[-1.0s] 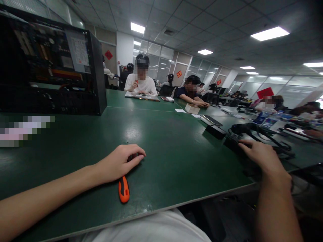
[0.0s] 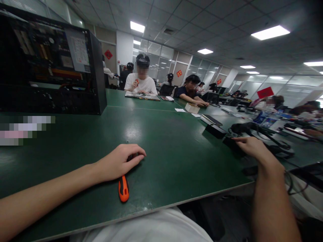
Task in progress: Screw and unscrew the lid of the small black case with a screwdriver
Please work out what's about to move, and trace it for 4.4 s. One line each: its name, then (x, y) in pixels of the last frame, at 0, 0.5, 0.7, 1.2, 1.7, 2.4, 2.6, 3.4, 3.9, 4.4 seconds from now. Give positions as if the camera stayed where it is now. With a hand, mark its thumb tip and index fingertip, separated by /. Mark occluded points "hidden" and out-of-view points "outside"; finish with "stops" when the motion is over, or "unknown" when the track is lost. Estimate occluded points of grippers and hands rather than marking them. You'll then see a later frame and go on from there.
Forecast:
orange and black screwdriver: (123, 187) (122, 188) (110, 195) (111, 156) (127, 164) (157, 131) (156, 134) (164, 127) (167, 126) (164, 125)
small black case with green circuit board: (216, 132) (215, 132) (209, 130) (130, 156) (129, 157) (137, 160) stops
flat black case lid: (217, 129) (216, 128) (208, 126) (129, 150) (128, 150) (139, 155) stops
left hand: (144, 158)/(146, 160) (142, 155)/(135, 172) (138, 153)/(121, 181) (104, 115)/(113, 146) (120, 127)/(123, 150) (141, 162)/(144, 152) stops
right hand: (237, 142)/(233, 141) (216, 127)/(220, 129) (204, 130)/(206, 128) (129, 165)/(130, 150) (127, 170)/(119, 159) (161, 121)/(156, 128) (158, 122)/(154, 130) (172, 125)/(164, 119) (173, 123)/(166, 118) (166, 121)/(161, 115)

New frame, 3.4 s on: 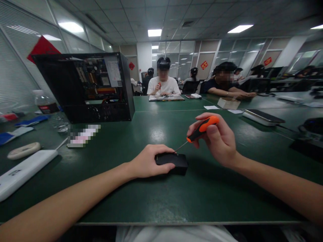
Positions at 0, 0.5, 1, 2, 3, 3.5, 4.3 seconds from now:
orange and black screwdriver: (200, 130) (204, 129) (200, 128) (193, 125) (195, 124) (199, 125) (197, 135)
right hand: (210, 127)/(198, 121) (212, 125)/(201, 120) (202, 124)/(194, 117) (185, 140)/(194, 107) (186, 139)/(197, 110) (187, 139)/(201, 110) (188, 149)/(199, 119)

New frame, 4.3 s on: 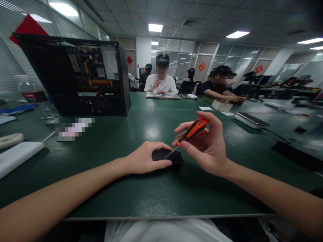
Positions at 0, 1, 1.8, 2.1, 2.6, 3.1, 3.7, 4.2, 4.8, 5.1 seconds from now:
orange and black screwdriver: (192, 132) (174, 126) (200, 148) (207, 143) (202, 145) (189, 150) (188, 146) (184, 145) (187, 147) (185, 145)
small black case with green circuit board: (168, 161) (167, 162) (164, 159) (162, 158) (162, 158) (165, 157) stops
flat black case lid: (168, 156) (167, 156) (164, 155) (162, 153) (162, 153) (165, 151) (165, 150) (166, 151) (166, 149) (154, 131)
left hand: (171, 165)/(174, 154) (168, 154)/(168, 158) (168, 164)/(171, 153) (168, 162)/(169, 149) (170, 162)/(169, 151) (169, 160)/(170, 145) (168, 159)/(167, 149) (170, 161)/(168, 150) (169, 155)/(168, 146) (154, 130)/(154, 144)
right hand: (183, 145)/(196, 116) (175, 135)/(168, 110) (197, 154)/(191, 150) (201, 149)/(196, 149) (194, 152)/(194, 154) (182, 155)/(187, 157) (182, 150)/(180, 150) (181, 148)/(177, 146) (181, 151)/(177, 148) (181, 147)/(178, 145)

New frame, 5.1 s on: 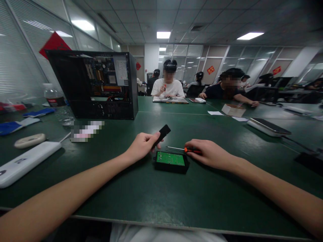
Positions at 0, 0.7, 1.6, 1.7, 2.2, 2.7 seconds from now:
orange and black screwdriver: (193, 151) hidden (191, 160) stops
small black case with green circuit board: (171, 162) (172, 162) (183, 135) (193, 126) (271, 126) (267, 136)
flat black case lid: (161, 135) (163, 147) (158, 146) (159, 146) (158, 147) (161, 146)
left hand: (161, 134)/(161, 148) (165, 144)/(163, 149) (159, 139)/(158, 147) (158, 139)/(158, 147) (157, 141)/(158, 149) (159, 144)/(158, 146)
right hand: (189, 153)/(186, 150) (176, 170)/(170, 152) (191, 147)/(185, 130) (199, 135)/(197, 121) (267, 129)/(283, 128) (259, 134)/(275, 131)

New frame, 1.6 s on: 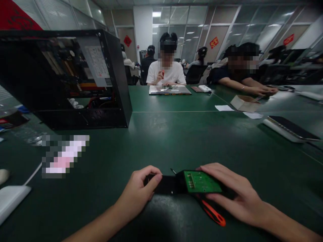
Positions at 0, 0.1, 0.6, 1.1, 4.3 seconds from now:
small black case with green circuit board: (200, 182) (209, 156) (300, 138) (291, 147) (290, 150)
flat black case lid: (163, 184) (163, 183) (161, 182) (166, 182) (292, 143)
left hand: (163, 175)/(162, 181) (162, 174)/(161, 181) (161, 175)/(161, 181) (163, 182)/(161, 180) (163, 180)/(167, 186)
right hand: (208, 190)/(201, 168) (216, 164)/(213, 145) (293, 141)/(313, 138) (281, 144)/(300, 140) (298, 150)/(297, 146)

